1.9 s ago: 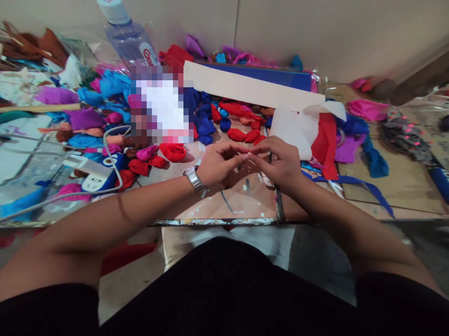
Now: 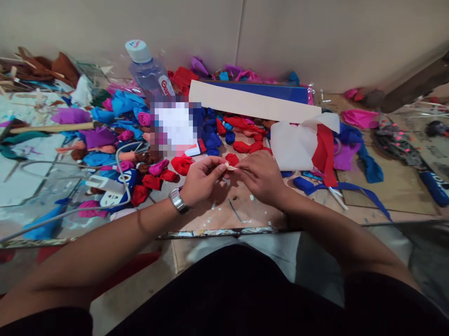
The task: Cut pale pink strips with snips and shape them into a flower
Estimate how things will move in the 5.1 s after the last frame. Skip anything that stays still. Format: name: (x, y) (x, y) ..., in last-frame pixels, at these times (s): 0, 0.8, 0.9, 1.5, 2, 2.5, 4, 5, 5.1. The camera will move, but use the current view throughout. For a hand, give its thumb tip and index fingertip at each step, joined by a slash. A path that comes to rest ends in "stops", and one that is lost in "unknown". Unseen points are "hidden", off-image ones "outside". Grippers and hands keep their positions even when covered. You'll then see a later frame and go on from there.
pale pink rolled strip flower: (229, 166) (236, 173) (236, 174) (236, 172) (233, 172) (233, 174) (233, 173) stops
left hand: (231, 166)/(228, 166) (239, 179)/(236, 172) (240, 178)/(235, 171) (236, 176)/(237, 171) (234, 174)/(238, 168) (236, 175)/(238, 173) (236, 176)/(236, 171) (236, 173)/(236, 167) (235, 171)/(235, 166)
right hand: (235, 172)/(235, 171) (238, 172)/(239, 173) (238, 171)/(239, 173) (236, 176)/(238, 174) (235, 176)/(237, 176) (237, 177)/(233, 176) (237, 182)/(239, 172) (235, 177)/(236, 172) (235, 178)/(235, 172)

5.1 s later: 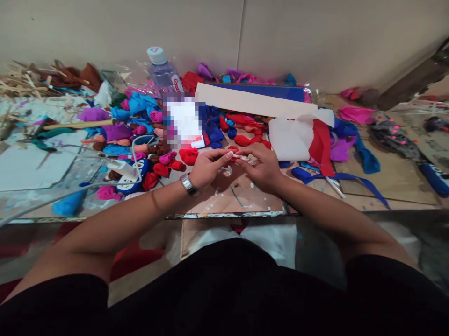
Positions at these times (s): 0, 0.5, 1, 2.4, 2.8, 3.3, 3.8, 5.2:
left hand: (235, 155)/(236, 153) (239, 159)/(238, 155) (239, 161)/(234, 155) (236, 159)/(236, 153) (236, 158)/(239, 156) (238, 160)/(234, 155) (239, 164)/(234, 159) (237, 159)/(237, 151)

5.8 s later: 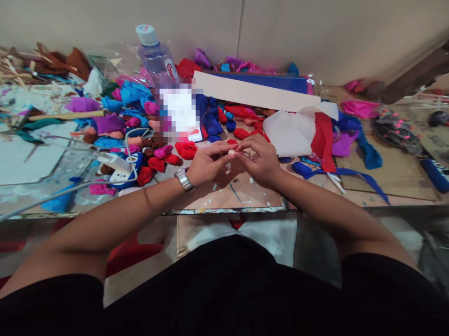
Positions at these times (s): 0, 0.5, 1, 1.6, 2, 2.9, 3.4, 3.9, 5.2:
left hand: (237, 157)/(240, 147) (237, 157)/(234, 136) (239, 156)/(232, 150) (237, 154)/(234, 148) (237, 155)/(234, 150) (238, 154)/(232, 146) (237, 156)/(236, 148) (233, 149)/(233, 144) (237, 155)/(241, 153)
right hand: (235, 155)/(238, 154) (234, 155)/(231, 148) (233, 156)/(236, 153) (235, 154)/(235, 151) (235, 155)/(235, 154) (235, 155)/(236, 153) (235, 155)/(238, 152) (236, 154)/(235, 149) (236, 154)/(229, 148)

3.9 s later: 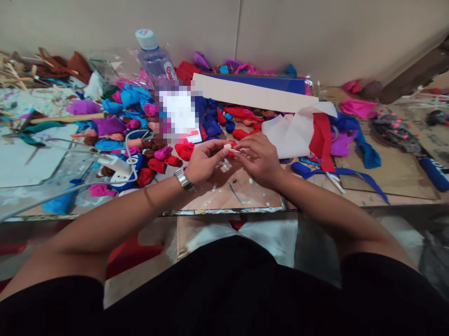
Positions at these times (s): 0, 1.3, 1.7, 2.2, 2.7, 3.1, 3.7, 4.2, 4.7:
left hand: (232, 150)/(232, 145) (236, 156)/(240, 154) (238, 157)/(236, 152) (234, 151)/(232, 150) (235, 154)/(234, 151) (234, 154)/(233, 150) (233, 156)/(236, 150) (233, 157)/(240, 147) (235, 156)/(235, 149)

